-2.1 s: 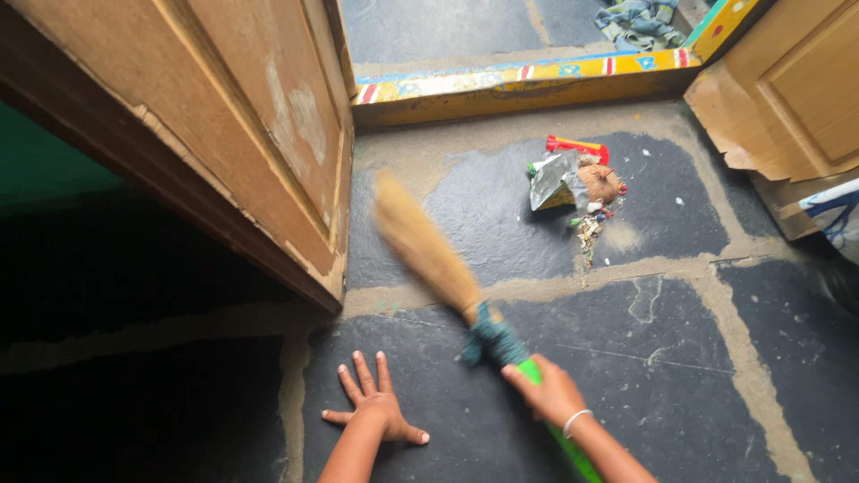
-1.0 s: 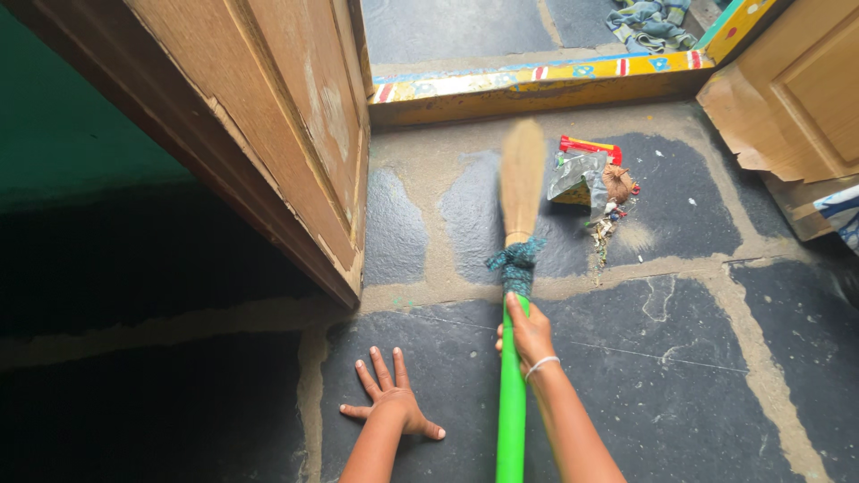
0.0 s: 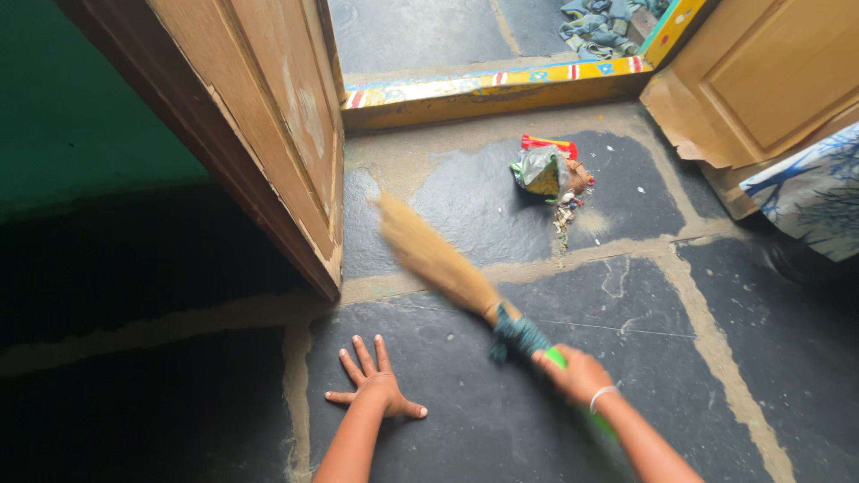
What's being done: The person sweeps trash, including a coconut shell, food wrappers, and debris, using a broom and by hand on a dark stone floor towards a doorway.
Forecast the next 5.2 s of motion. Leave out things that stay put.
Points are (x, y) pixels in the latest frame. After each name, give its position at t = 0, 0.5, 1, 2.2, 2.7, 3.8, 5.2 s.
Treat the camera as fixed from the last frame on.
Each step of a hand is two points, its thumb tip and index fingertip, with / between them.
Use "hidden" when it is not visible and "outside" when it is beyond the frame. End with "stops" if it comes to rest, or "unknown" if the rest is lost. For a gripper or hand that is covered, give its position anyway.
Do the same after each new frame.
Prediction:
grass broom with green handle: (513, 329) outside (562, 295) (653, 354) (579, 308) (515, 273) (596, 270)
left hand: (427, 416)/(373, 337) (342, 333)/(324, 315) (403, 285)/(395, 265) (494, 194)/(492, 173) (602, 199)/(602, 192) (458, 124)/(460, 114) (428, 145)/(429, 132)
right hand: (535, 357)/(548, 364) outside/(652, 479) (582, 322)/(607, 315) (682, 390)/(713, 381) (596, 338)/(622, 330) (533, 296)/(557, 300) (607, 304)/(633, 315)

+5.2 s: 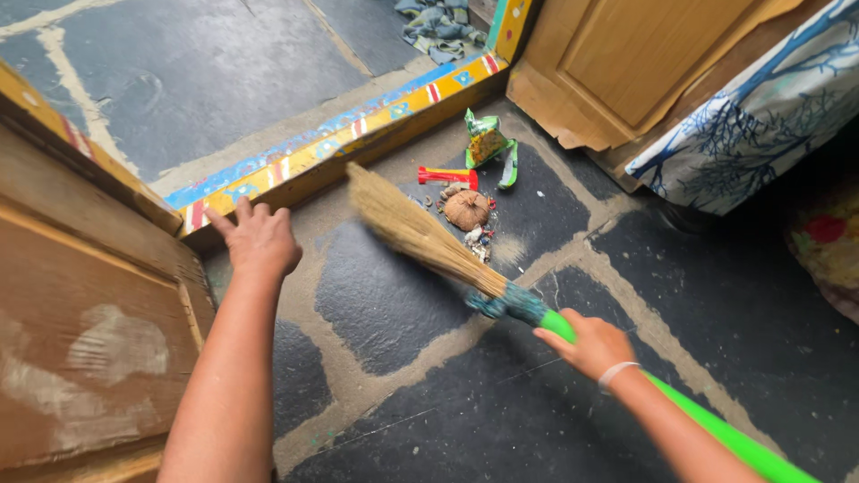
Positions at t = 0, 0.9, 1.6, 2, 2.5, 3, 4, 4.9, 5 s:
grass broom with green handle: (515, 302) (610, 255) (514, 318) (448, 337) (523, 260) (432, 331) (472, 316) (574, 424) (585, 380)
left hand: (285, 241)/(279, 223) (307, 256)/(309, 241) (287, 246)/(286, 227) (248, 256)/(251, 244) (231, 264)/(236, 250) (265, 244)/(267, 230) (242, 259)/(246, 249) (261, 260)/(265, 246) (262, 256)/(266, 243)
right hand: (540, 339)/(566, 334) (636, 270)/(662, 261) (541, 339)/(556, 317) (477, 364)/(496, 340) (541, 293)/(560, 295) (460, 355)/(478, 329) (498, 354)/(519, 345) (597, 430)/(608, 395) (608, 401)/(626, 377)

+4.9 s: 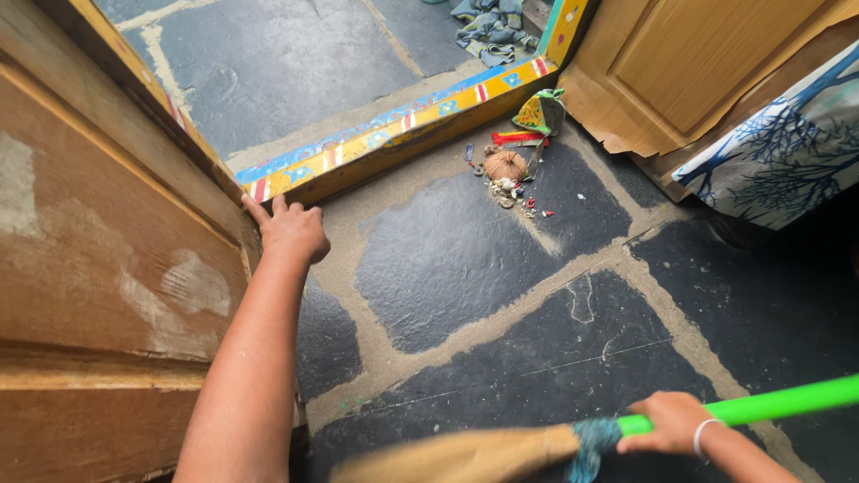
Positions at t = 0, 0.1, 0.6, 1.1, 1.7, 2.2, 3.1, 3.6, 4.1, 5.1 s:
grass broom with green handle: (593, 436) (610, 393) (582, 397) (569, 230) (547, 329) (483, 349) (483, 318) (575, 310) (545, 242) (508, 256)
brown coconut shell: (505, 165) (505, 165) (505, 165) (505, 165) (505, 165) (505, 165) (505, 165) (505, 165) (505, 165) (496, 149)
pile of small debris: (511, 195) (511, 195) (511, 195) (511, 195) (511, 195) (511, 195) (511, 195) (511, 195) (511, 195) (498, 176)
left hand: (307, 236)/(312, 224) (308, 233)/(312, 221) (312, 232)/(316, 222) (464, 243)/(446, 215) (541, 365)/(515, 338) (484, 371)/(449, 344) (490, 339)/(454, 338) (576, 325)/(543, 306) (551, 254)/(513, 243) (506, 269)/(506, 297)
right hand: (618, 445)/(632, 412) (632, 417)/(654, 397) (612, 408)/(633, 385) (596, 268)/(580, 298) (702, 354)/(705, 357) (706, 370)/(742, 377) (696, 371)/(733, 379) stops

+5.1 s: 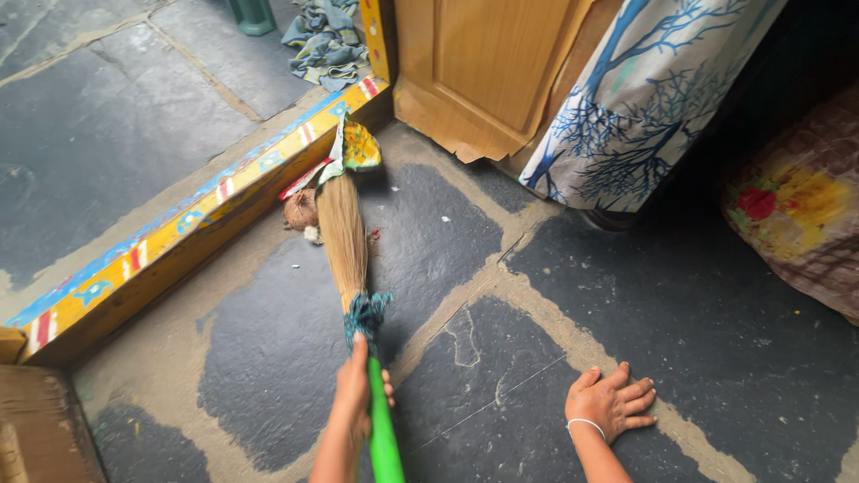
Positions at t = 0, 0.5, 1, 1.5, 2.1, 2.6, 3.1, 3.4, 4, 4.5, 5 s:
grass broom with green handle: (361, 317) (445, 328) (404, 283) (373, 297) (399, 315) (479, 250) (412, 301) (503, 319) (396, 244) (429, 255) (464, 251)
green and silver foil snack bag: (353, 146) (398, 127) (398, 127) (375, 138) (379, 131) (387, 115) (247, 211) stops
red and yellow wrapper: (303, 180) (255, 237) stops
pile of small debris: (318, 236) (341, 244) stops
left hand: (359, 335)/(374, 362) (446, 346)/(452, 368) (408, 292)/(376, 301) (372, 310)/(379, 335) (399, 351)/(405, 359) (340, 432)/(269, 375) (340, 430)/(272, 376) (342, 434)/(268, 374) (340, 431)/(269, 375) (343, 433)/(275, 376) (338, 431)/(267, 374)
right hand: (593, 371)/(627, 366) (592, 372)/(626, 367) (595, 371)/(630, 367) (593, 371)/(626, 366) (416, 420)/(416, 382) (474, 328)/(493, 298) (423, 401)/(440, 350) (475, 387)/(499, 363) (361, 294)/(381, 291) (409, 318)/(424, 305) (466, 303)/(477, 291)

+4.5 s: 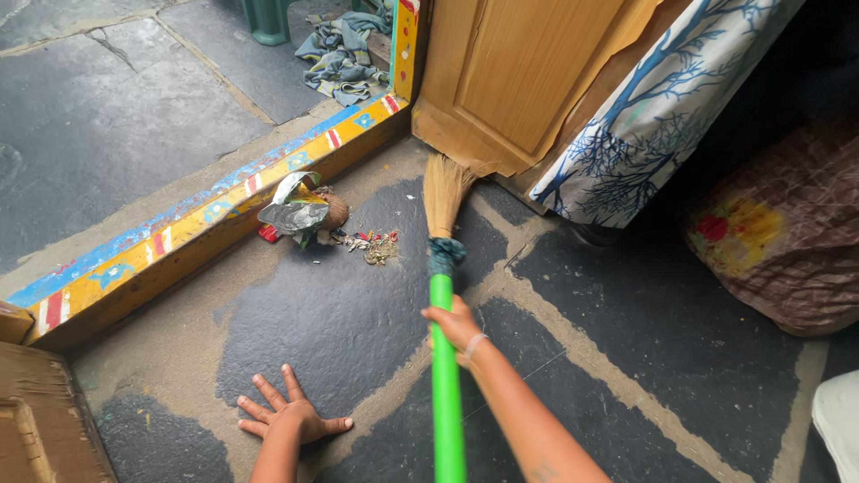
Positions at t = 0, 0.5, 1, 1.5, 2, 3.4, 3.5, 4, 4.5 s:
grass broom with green handle: (442, 255) (469, 254) (457, 233) (496, 246) (490, 251) (471, 324) (450, 305) (421, 261) (479, 294)
right hand: (422, 312)/(434, 301) (471, 300)/(478, 291) (459, 279)/(471, 269) (499, 293)/(508, 281) (489, 289)/(495, 293) (440, 357)/(450, 365) (419, 338)/(430, 344) (419, 307)/(433, 300) (470, 338)/(486, 339)

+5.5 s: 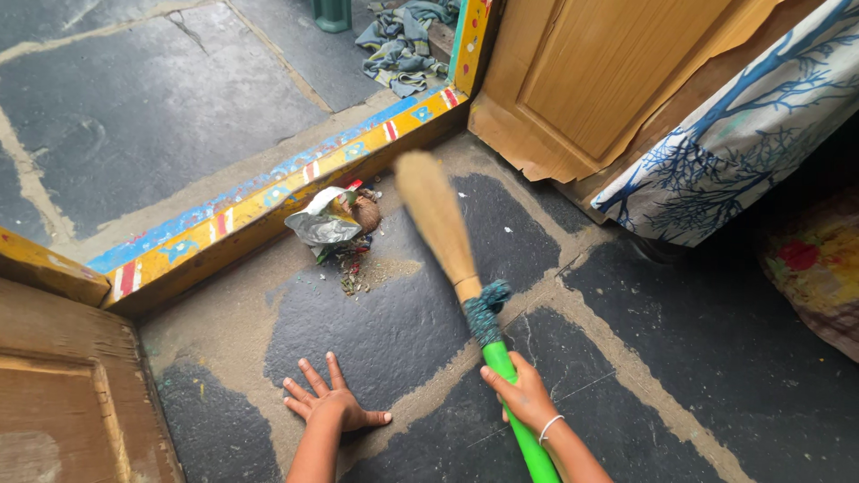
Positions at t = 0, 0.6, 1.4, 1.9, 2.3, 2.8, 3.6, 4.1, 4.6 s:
grass broom with green handle: (481, 315) (480, 278) (510, 318) (487, 258) (541, 276) (531, 319) (519, 328) (451, 267) (535, 335)
right hand: (481, 371)/(491, 372) (483, 323)/(491, 319) (516, 381)/(522, 359) (499, 308)/(505, 302) (534, 322)/(543, 319) (530, 388)/(539, 375) (487, 368)/(497, 373) (439, 311)/(449, 309) (530, 399)/(543, 379)

